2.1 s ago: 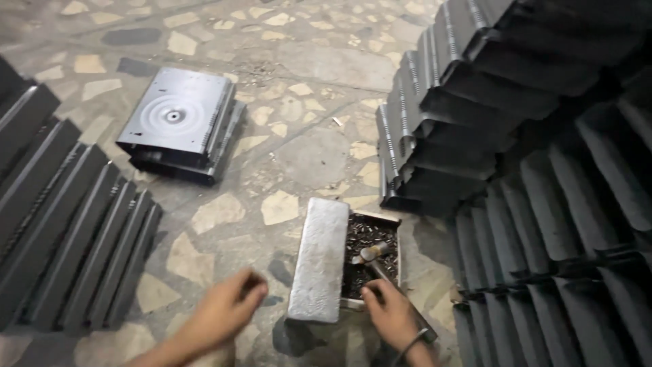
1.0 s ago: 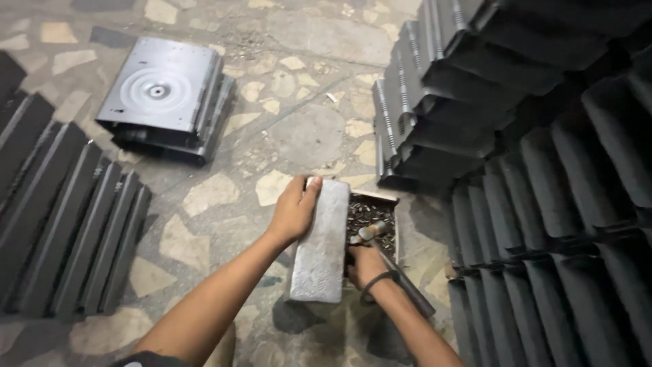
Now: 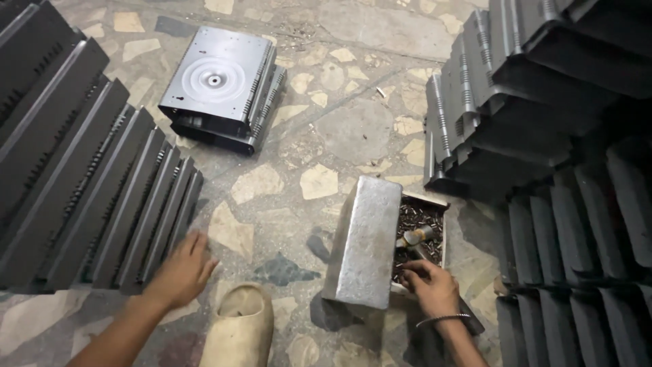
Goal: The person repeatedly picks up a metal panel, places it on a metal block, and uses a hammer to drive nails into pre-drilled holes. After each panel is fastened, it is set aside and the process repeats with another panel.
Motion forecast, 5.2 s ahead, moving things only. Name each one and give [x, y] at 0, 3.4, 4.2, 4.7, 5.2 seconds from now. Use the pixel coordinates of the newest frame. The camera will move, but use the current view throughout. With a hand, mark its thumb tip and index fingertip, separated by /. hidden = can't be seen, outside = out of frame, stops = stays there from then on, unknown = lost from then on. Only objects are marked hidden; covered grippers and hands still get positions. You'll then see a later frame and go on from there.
bundle of grey metal casings: [222, 88] [238, 118] [241, 113] [243, 120] outside
left hand: [214, 262]/[202, 237] [265, 183]/[257, 176] [272, 189]/[268, 182] [268, 193]/[266, 179] [230, 94]/[236, 46]

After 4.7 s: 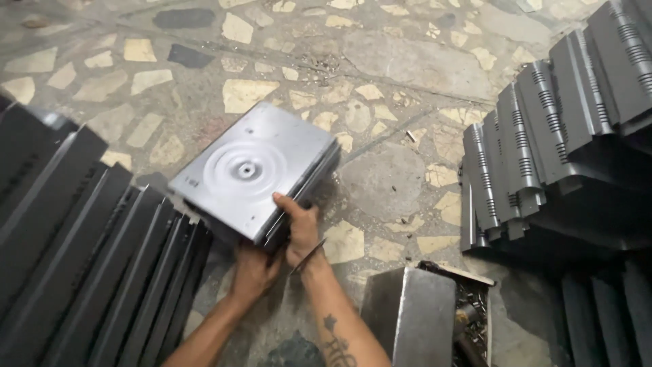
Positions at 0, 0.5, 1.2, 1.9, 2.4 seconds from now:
bundle of grey metal casings: [257, 175] outside hidden hidden hidden
left hand: [280, 249]/[279, 233] [250, 227]/[262, 171] unknown
right hand: [276, 196]/[284, 186] [248, 53]/[241, 39] unknown

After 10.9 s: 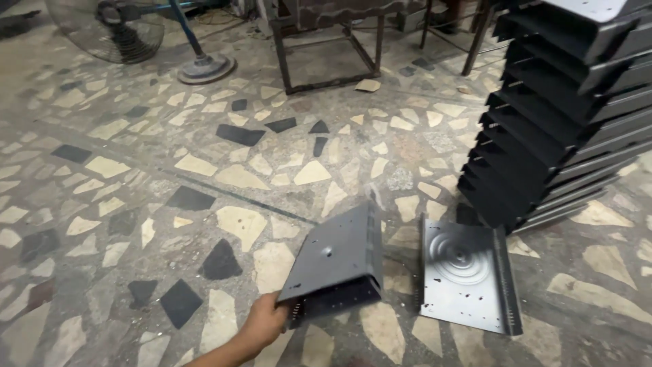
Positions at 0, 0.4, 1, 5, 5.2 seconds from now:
grey metal casing: [334, 260] [421, 77] outside hidden hidden
grey metal panel with folded edges: [467, 275] [467, 275] [467, 275] outside outside
left hand: [285, 303]/[291, 302] [346, 174]/[342, 180] outside [634, 283]/outside outside

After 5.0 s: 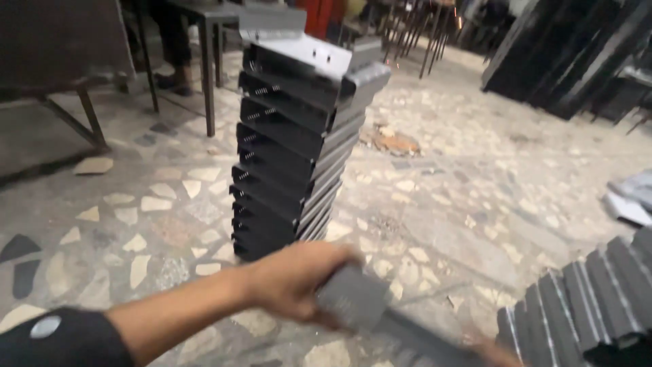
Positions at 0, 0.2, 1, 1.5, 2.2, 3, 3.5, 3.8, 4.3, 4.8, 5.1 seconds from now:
grey metal panel with folded edges: [392, 326] [455, 169] [306, 31] hidden hidden hidden hidden hidden hidden hidden hidden
left hand: [334, 322]/[359, 270] [438, 157]/[419, 126] [367, 21]/[343, 20] [448, 315]/[446, 282] outside outside outside outside outside outside outside

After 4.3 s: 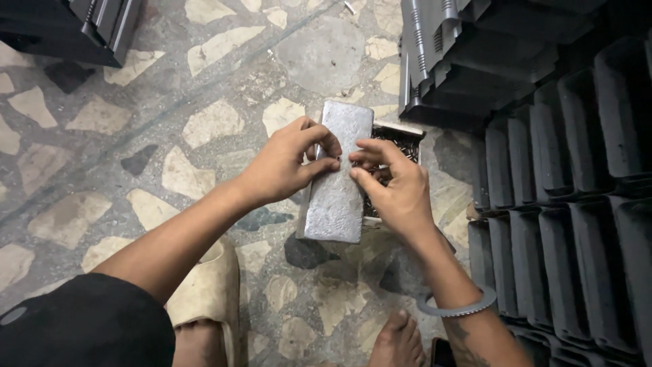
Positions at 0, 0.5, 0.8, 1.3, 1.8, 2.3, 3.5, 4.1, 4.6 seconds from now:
grey metal casing: hidden hidden hidden outside outside outside [369, 100] [369, 114] [367, 115]
left hand: [336, 167]/[333, 152] [329, 174]/[329, 161] [327, 159]/[325, 124] [310, 98]/[309, 90] [293, 103]/[297, 100] [331, 95]/[341, 93] [328, 107]/[326, 109] [337, 117]/[331, 117] [337, 118]/[327, 119]
right hand: [355, 171]/[360, 142] [354, 174]/[359, 143] [425, 100]/[437, 99] outside outside outside [403, 159]/[398, 144] [396, 173]/[389, 155] [394, 175]/[388, 158]

